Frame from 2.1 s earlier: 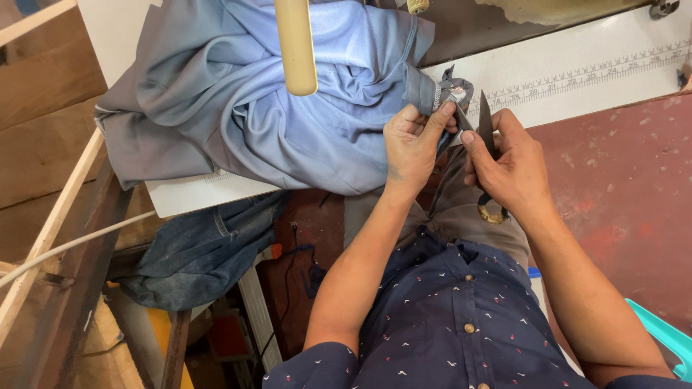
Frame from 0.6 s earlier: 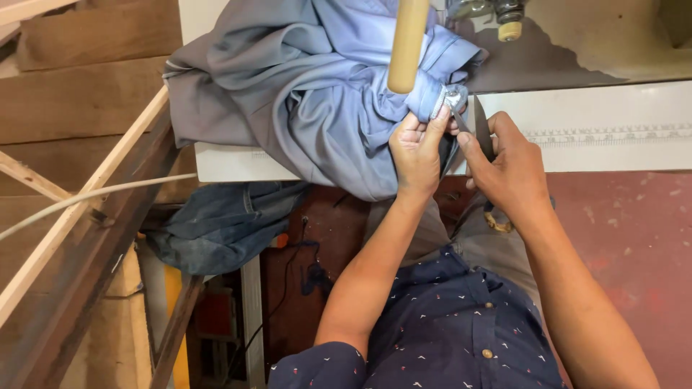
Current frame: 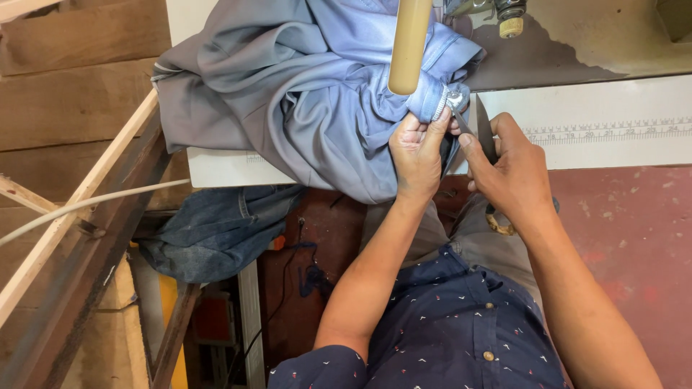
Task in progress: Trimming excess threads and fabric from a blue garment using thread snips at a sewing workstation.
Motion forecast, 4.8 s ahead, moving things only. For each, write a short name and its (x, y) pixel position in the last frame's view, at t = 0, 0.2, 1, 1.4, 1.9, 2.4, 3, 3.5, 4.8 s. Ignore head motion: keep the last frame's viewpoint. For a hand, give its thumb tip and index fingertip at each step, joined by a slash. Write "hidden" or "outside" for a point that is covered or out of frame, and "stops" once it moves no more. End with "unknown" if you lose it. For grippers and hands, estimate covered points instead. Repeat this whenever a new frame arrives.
large tailor's scissors: (484, 147) (485, 147) (490, 142) (489, 143) (494, 148) (496, 147) (505, 142) (509, 126) (538, 127)
left hand: (446, 109)/(449, 114) (447, 109)/(449, 114) (450, 107)/(452, 113) (451, 106)/(454, 114) (449, 107)/(452, 115) (444, 106)/(453, 115) (443, 109)/(454, 115) (453, 115)/(465, 121) (486, 131)/(489, 123)
right hand: (468, 138)/(477, 148) (469, 138)/(477, 147) (470, 133)/(491, 143) (471, 134)/(492, 141) (475, 140)/(496, 146) (476, 141)/(498, 147) (484, 136)/(498, 136) (473, 125)/(484, 109) (507, 110)/(513, 130)

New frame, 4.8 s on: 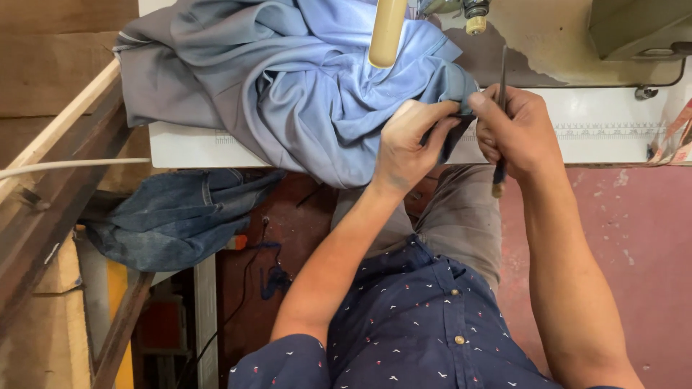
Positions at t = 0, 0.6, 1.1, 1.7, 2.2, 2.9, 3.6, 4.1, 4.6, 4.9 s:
large tailor's scissors: (502, 113) (497, 121) (491, 123) (499, 117) (477, 127) (470, 125) (469, 126) (491, 130) (479, 130) (493, 133)
left hand: (457, 114)/(461, 105) (453, 127)/(454, 132) (441, 115)/(445, 108) (433, 114)/(423, 106) (430, 118)/(433, 114) (431, 117)/(427, 115) (428, 118)/(426, 114) (419, 116)/(419, 119) (422, 131)/(420, 122) (417, 137)/(421, 147)
right hand: (475, 98)/(480, 116) (475, 102)/(481, 120) (460, 117)/(466, 114) (452, 112)/(467, 98) (447, 122)/(453, 115) (446, 115)/(443, 109) (444, 118)/(443, 112) (449, 126)/(452, 110) (436, 137)/(440, 111) (457, 135)/(462, 126)

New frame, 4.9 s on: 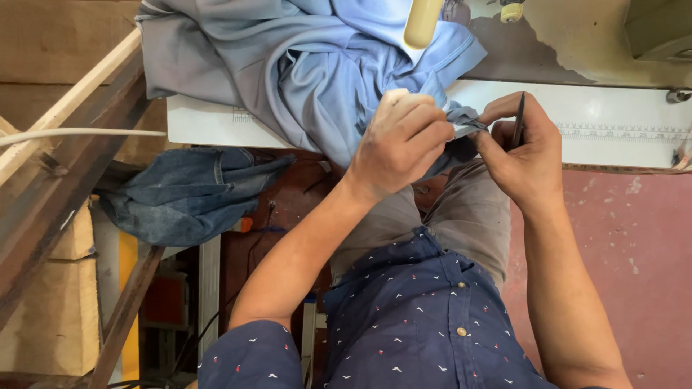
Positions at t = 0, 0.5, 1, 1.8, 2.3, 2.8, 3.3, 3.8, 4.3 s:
large tailor's scissors: (518, 128) (519, 132) (507, 131) (511, 77) (517, 111) (513, 106) (518, 100) (516, 96) (504, 95)
left hand: (444, 125)/(446, 136) (445, 142)/(440, 152) (439, 140)/(436, 150) (460, 98)/(459, 102) (476, 101)/(477, 103) (471, 104)/(465, 108) (466, 102)/(453, 111) (457, 98)/(451, 110) (457, 94)/(452, 104)
right hand: (480, 128)/(486, 118) (480, 126)/(487, 123) (477, 130)/(481, 119) (488, 80)/(497, 64) (487, 103)/(492, 91) (491, 99)/(489, 98) (490, 99)/(491, 101) (489, 99)/(492, 105) (487, 98)/(496, 108)

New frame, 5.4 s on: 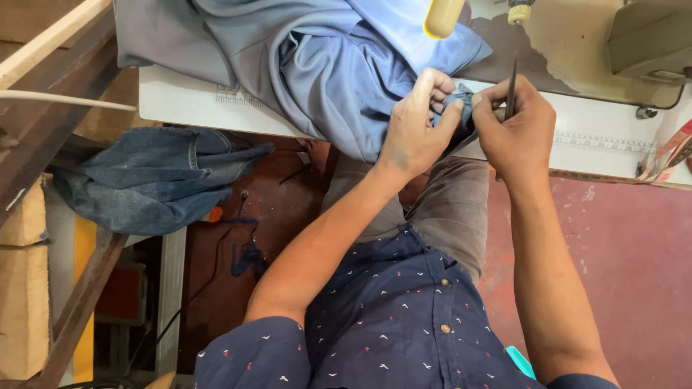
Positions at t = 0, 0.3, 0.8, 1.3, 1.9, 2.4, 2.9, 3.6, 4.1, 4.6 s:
large tailor's scissors: (509, 106) (508, 107) (506, 101) (506, 100) (505, 105) (497, 147) (504, 146) (498, 119) (490, 89) (474, 93)
left hand: (456, 101)/(449, 102) (467, 107)/(453, 110) (458, 105)/(453, 102) (460, 102)/(452, 110) (457, 100)/(455, 88) (462, 101)/(456, 98) (465, 101)/(453, 95) (466, 100)/(455, 104) (451, 97)/(445, 101) (452, 89)/(445, 84)
right hand: (482, 98)/(485, 108) (482, 103)/(482, 111) (483, 97)/(479, 99) (480, 98)/(480, 107) (479, 100)/(485, 102) (478, 140)/(499, 154) (492, 137)/(499, 147) (477, 115)/(483, 110) (474, 90)/(475, 91) (462, 93)/(469, 98)

